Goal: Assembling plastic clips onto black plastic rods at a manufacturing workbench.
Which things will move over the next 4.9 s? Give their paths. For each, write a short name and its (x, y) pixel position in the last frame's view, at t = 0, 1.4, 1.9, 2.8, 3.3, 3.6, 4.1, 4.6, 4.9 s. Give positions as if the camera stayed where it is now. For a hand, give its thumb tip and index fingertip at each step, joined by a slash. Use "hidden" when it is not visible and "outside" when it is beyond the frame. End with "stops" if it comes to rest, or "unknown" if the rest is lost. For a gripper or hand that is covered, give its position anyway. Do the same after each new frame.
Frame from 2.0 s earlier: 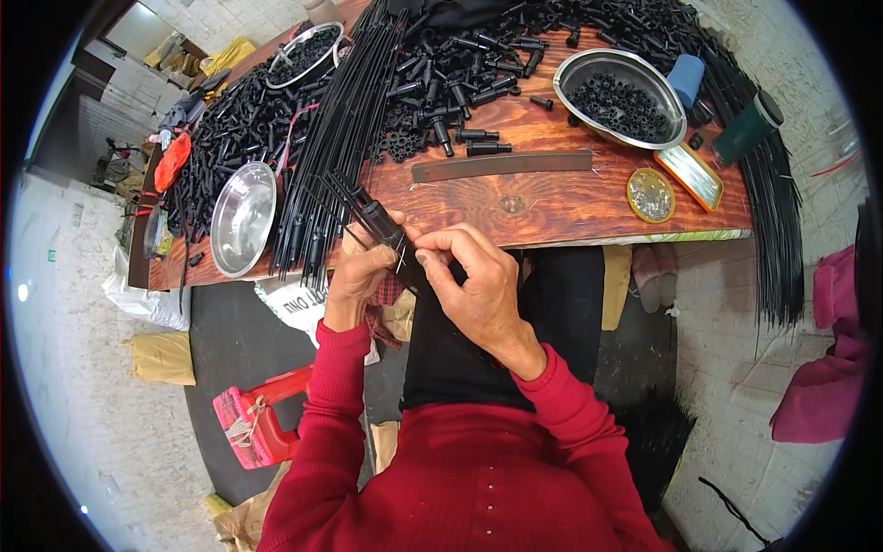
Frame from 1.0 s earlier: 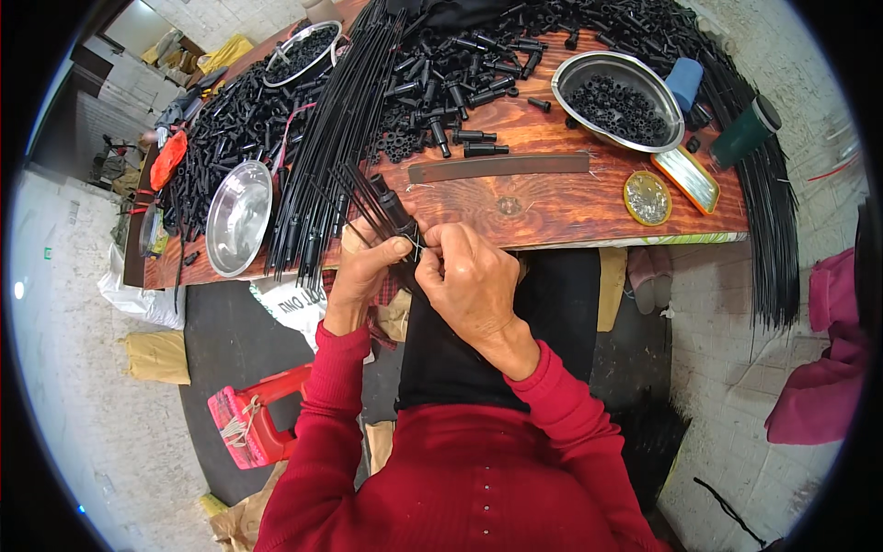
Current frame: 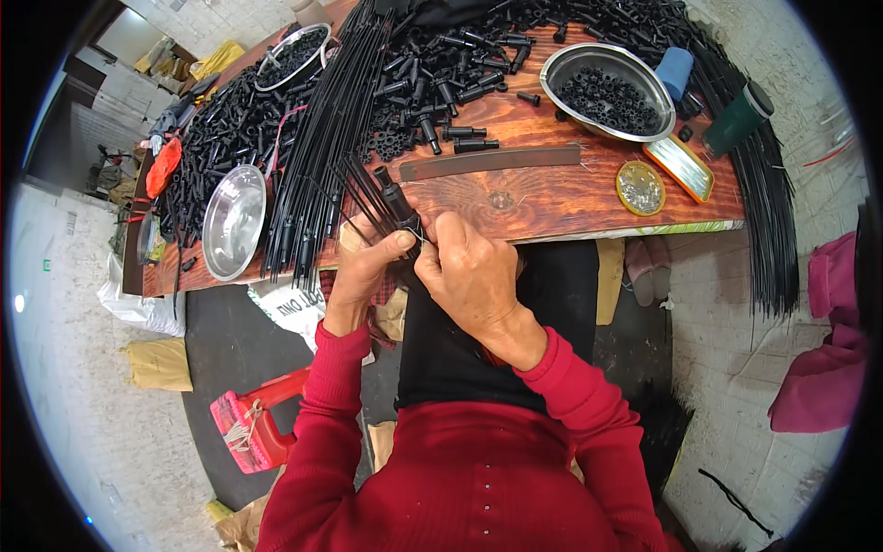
bundle of black rods with plastic hub: (403, 224) (416, 225) stops
thin silver wire: (419, 237) (425, 242) (439, 249) (434, 253) stops
left hand: (409, 236)/(408, 201) (424, 243)/(422, 208) (428, 248)/(429, 210) (419, 252)/(424, 212) (422, 251)/(427, 213) (420, 254)/(426, 218) (417, 257)/(423, 219) (423, 258)/(425, 218) (426, 256)/(425, 215)
right hand: (435, 243)/(442, 240) (437, 241)/(454, 236) (441, 237)/(459, 244) (445, 263)/(458, 255) (448, 261)/(467, 261) (445, 267)/(462, 260) (441, 269)/(457, 268) stops

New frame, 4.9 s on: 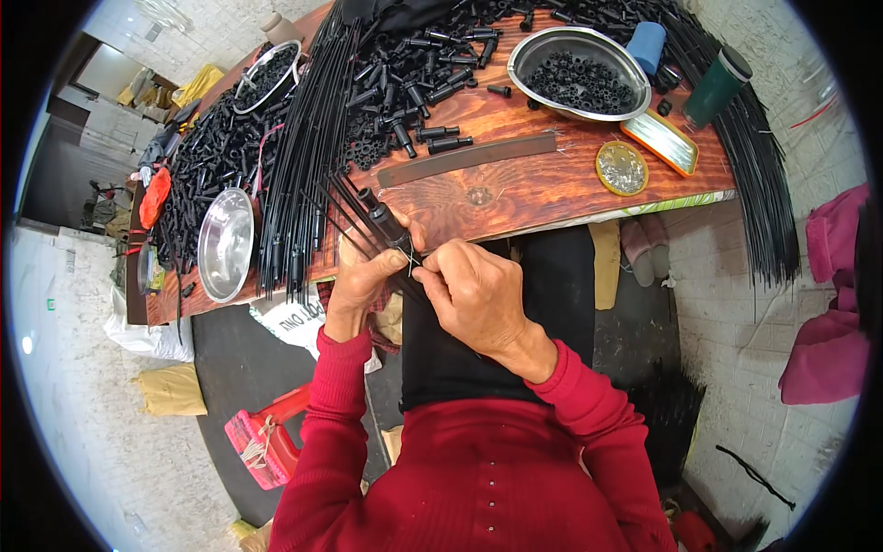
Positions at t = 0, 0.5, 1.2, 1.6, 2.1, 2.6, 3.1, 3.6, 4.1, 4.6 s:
bundle of black rods with plastic hub: (393, 237) (397, 234) (403, 235) (409, 236) (410, 239) (414, 233) (423, 225) (427, 225) (433, 220) (422, 228)
thin silver wire: (413, 259) (419, 258) (419, 259) (426, 255) (428, 260) (434, 251) (442, 240) (446, 238) (448, 229) (442, 242)
left hand: (405, 260)/(403, 220) (408, 258)/(406, 217) (414, 264)/(417, 216) (419, 262)/(417, 216) (426, 264)/(421, 222) (431, 255)/(422, 217) (437, 241)/(429, 211) (444, 241)/(437, 212) (450, 237)/(440, 207) (437, 248)/(432, 212)
right hand: (424, 270)/(441, 270) (433, 265)/(442, 261) (428, 263)/(432, 264) (430, 263)/(437, 266) (444, 269)/(450, 242) (455, 256)/(442, 229) (456, 253)/(446, 228) (460, 239)/(463, 232) (464, 224)/(474, 226) (456, 256)/(461, 242)

